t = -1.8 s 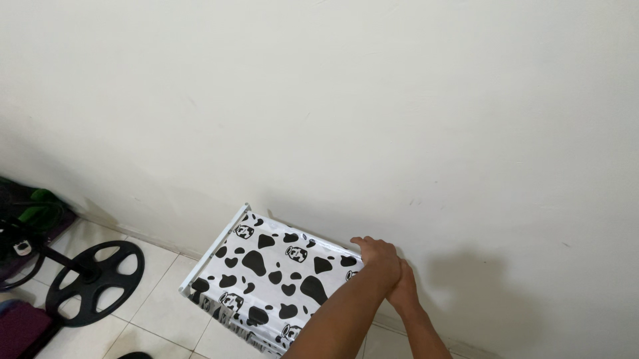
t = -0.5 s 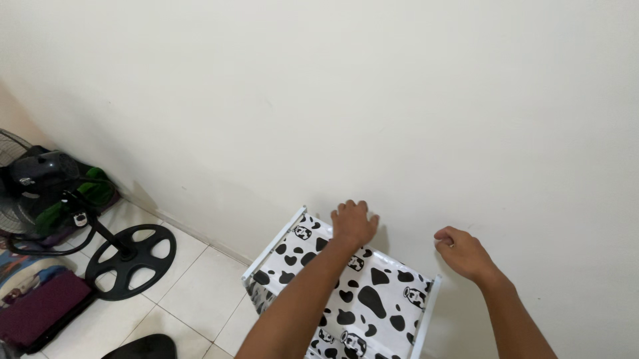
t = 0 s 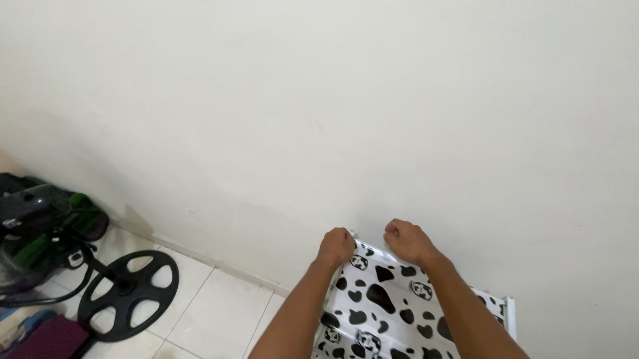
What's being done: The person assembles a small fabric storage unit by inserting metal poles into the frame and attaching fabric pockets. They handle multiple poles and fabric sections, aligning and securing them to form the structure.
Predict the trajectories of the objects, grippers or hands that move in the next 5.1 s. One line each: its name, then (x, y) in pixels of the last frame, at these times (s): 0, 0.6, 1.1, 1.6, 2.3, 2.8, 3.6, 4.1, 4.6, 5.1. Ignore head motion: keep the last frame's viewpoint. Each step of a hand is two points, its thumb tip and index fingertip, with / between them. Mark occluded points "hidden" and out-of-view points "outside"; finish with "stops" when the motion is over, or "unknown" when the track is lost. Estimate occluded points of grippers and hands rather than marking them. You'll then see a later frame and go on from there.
cow-print fabric shelf panel: (404, 309) (433, 323) (437, 331) (438, 331) (427, 322) (420, 331) (410, 324) stops
white plastic side bracket: (512, 329) (524, 343) (528, 356) (530, 355) (519, 353) outside (506, 358) (505, 358) (505, 358) outside
left hand: (349, 235)/(348, 237) (357, 251)/(359, 239) (356, 248)/(359, 249) (353, 251)/(357, 249) (348, 265)/(343, 246) (333, 302)/(331, 289) (312, 329)/(307, 318) (315, 332)/(312, 327) stops
right hand: (387, 235)/(389, 231) (359, 242)/(366, 242) (361, 246)/(372, 252) (358, 247)/(372, 244) (339, 257)/(345, 241) (320, 314)/(321, 299) (313, 326)/(309, 313) (315, 332)/(317, 319) stops

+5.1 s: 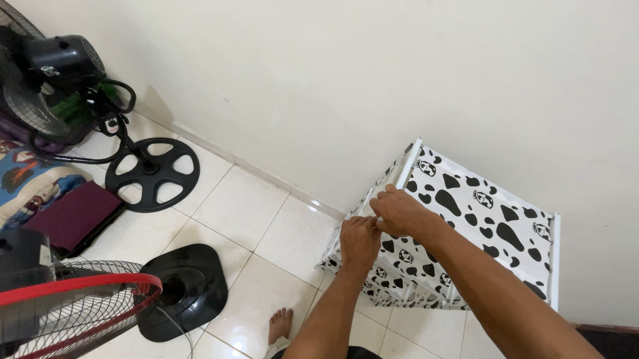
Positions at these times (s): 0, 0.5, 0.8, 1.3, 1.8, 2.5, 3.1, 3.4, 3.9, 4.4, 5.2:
cow-print fabric shelf panel: (471, 225) (476, 214) (473, 223) (475, 212) (456, 212) (467, 207) outside outside outside outside outside
white plastic side bracket: (555, 261) (560, 244) (551, 255) (556, 249) (537, 242) (551, 240) outside outside outside outside hidden
left hand: (378, 227)/(377, 220) (379, 224)/(377, 222) (378, 229)/(377, 214) (386, 223)/(381, 210) (385, 214)/(379, 205) (395, 206)/(385, 196) (482, 287)/(471, 286) outside outside outside outside
right hand: (381, 224)/(384, 216) (380, 227)/(389, 211) (380, 234)/(385, 216) (396, 227)/(379, 211) (524, 235)/(543, 242) (533, 248)/(525, 250) outside outside outside outside outside

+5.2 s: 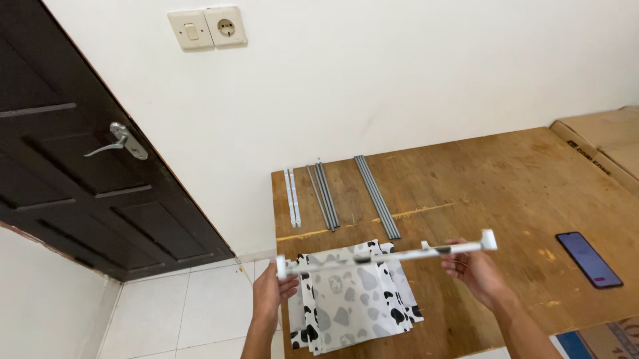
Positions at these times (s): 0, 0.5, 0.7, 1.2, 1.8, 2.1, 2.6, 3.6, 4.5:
cow-print fabric shelf panel: (384, 257) (369, 291) (364, 284) (359, 285) (358, 285) (361, 290) (362, 291) (362, 294) (358, 226)
white plastic side bracket: (488, 240) (443, 273) (435, 270) (423, 268) (428, 270) (432, 281) (434, 280) (435, 286) (427, 213)
left hand: (278, 263)/(288, 264) (287, 271)/(280, 258) (289, 273)/(282, 259) (289, 279)/(279, 267) (284, 256)/(288, 266) (289, 251)/(291, 266) (282, 246)/(284, 259) (285, 248)/(284, 265) (286, 243)/(290, 249)
right hand: (461, 243)/(447, 243) (444, 265)/(444, 258) (436, 265)/(433, 260) (417, 266)/(418, 259) (418, 239)/(419, 254) (419, 228)/(420, 245) (416, 226)/(417, 246) (419, 232)/(417, 251) (429, 232)/(423, 235)

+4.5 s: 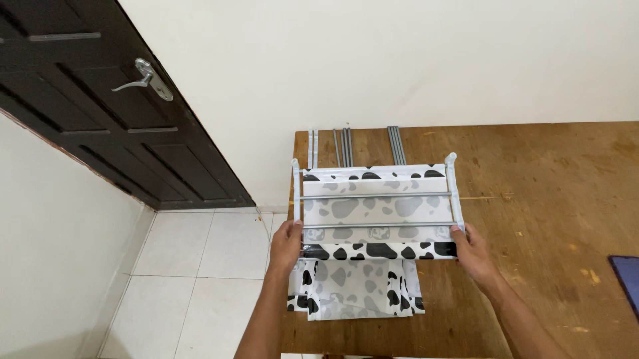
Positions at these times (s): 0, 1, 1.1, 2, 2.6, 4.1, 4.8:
cow-print fabric shelf panel: (376, 211) (375, 204) (373, 203) (382, 235) (378, 233) (378, 220) (375, 223)
white plastic side bracket: (456, 207) (455, 201) (454, 199) (467, 235) (463, 234) (459, 216) (459, 216)
left hand: (299, 220)/(303, 226) (295, 222)/(295, 216) (294, 224)/(295, 219) (297, 201)/(305, 211) (297, 200)/(297, 213) (296, 214)/(295, 224) (291, 216)/(291, 225)
right hand: (454, 228)/(447, 229) (452, 221)/(445, 223) (455, 215)/(445, 222) (458, 200)/(448, 211) (454, 199)/(453, 217) (450, 217)/(448, 221) (454, 217)/(449, 224)

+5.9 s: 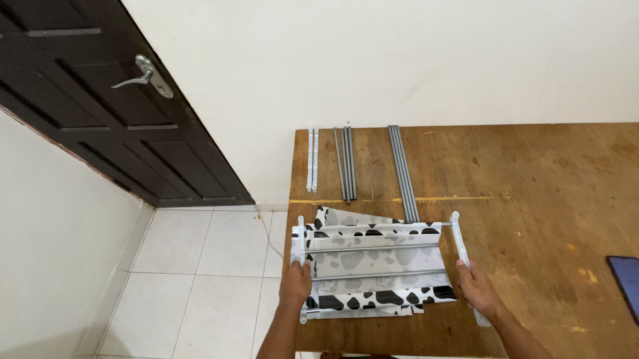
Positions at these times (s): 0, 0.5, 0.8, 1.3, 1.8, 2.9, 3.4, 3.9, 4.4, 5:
cow-print fabric shelf panel: (375, 265) (373, 268) (372, 272) (371, 273) (373, 281) (370, 270) (364, 273) (361, 279) (361, 279) (367, 295)
white plastic side bracket: (465, 264) (460, 273) (457, 282) (532, 282) (626, 306) (515, 271) (522, 219) (536, 185) (550, 126) (485, 93)
gray metal pole: (384, 226) (380, 231) (381, 240) (436, 237) (508, 247) (450, 229) (455, 214) (448, 191) (454, 168) (409, 159)
left hand: (307, 261)/(303, 269) (352, 239)/(342, 219) (366, 246)/(362, 241) (362, 245)/(360, 241) (348, 250)/(353, 242) (348, 276)/(344, 257) (328, 275)/(336, 264) (323, 284)/(332, 271) (323, 285)/(333, 273) (367, 257)/(356, 241)
right hand: (459, 262)/(456, 273) (454, 271)/(451, 279) (451, 281)/(447, 286) (526, 283)/(519, 289) (614, 305)/(607, 312) (504, 256)/(508, 251) (514, 216)/(516, 212) (515, 175)/(517, 171) (530, 125)/(528, 128) (453, 108)/(445, 101)

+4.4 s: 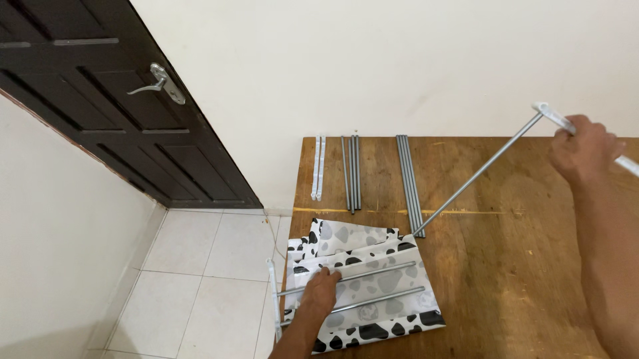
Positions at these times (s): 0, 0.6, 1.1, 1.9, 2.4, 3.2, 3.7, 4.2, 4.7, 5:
cow-print fabric shelf panel: (363, 291) (364, 306) stops
white plastic side bracket: (589, 138) (515, 101) (407, 204) (410, 268) (441, 275) (397, 261) (350, 251) (381, 277) (392, 239) (365, 257)
gray metal pole: (475, 177) (424, 168) (307, 245) (299, 268) (327, 284) (396, 253) (388, 263) (405, 234) (415, 203) (433, 204)
left hand: (328, 289)/(338, 278) (374, 266)/(364, 248) (366, 198)/(365, 191) (380, 237)/(370, 241) (353, 215)/(359, 232) (397, 264)/(392, 265) (348, 257)/(356, 265) (402, 301)/(399, 293) (406, 254)/(403, 252) (378, 268)/(381, 270)
right hand: (565, 135)/(563, 137) (476, 116)/(469, 107) (391, 203)/(393, 205) (392, 227)/(386, 238) (434, 217)/(426, 228) (390, 214)/(379, 220) (376, 265)/(369, 262) (402, 235)/(409, 220) (409, 239)/(404, 246) (433, 224)/(435, 225)

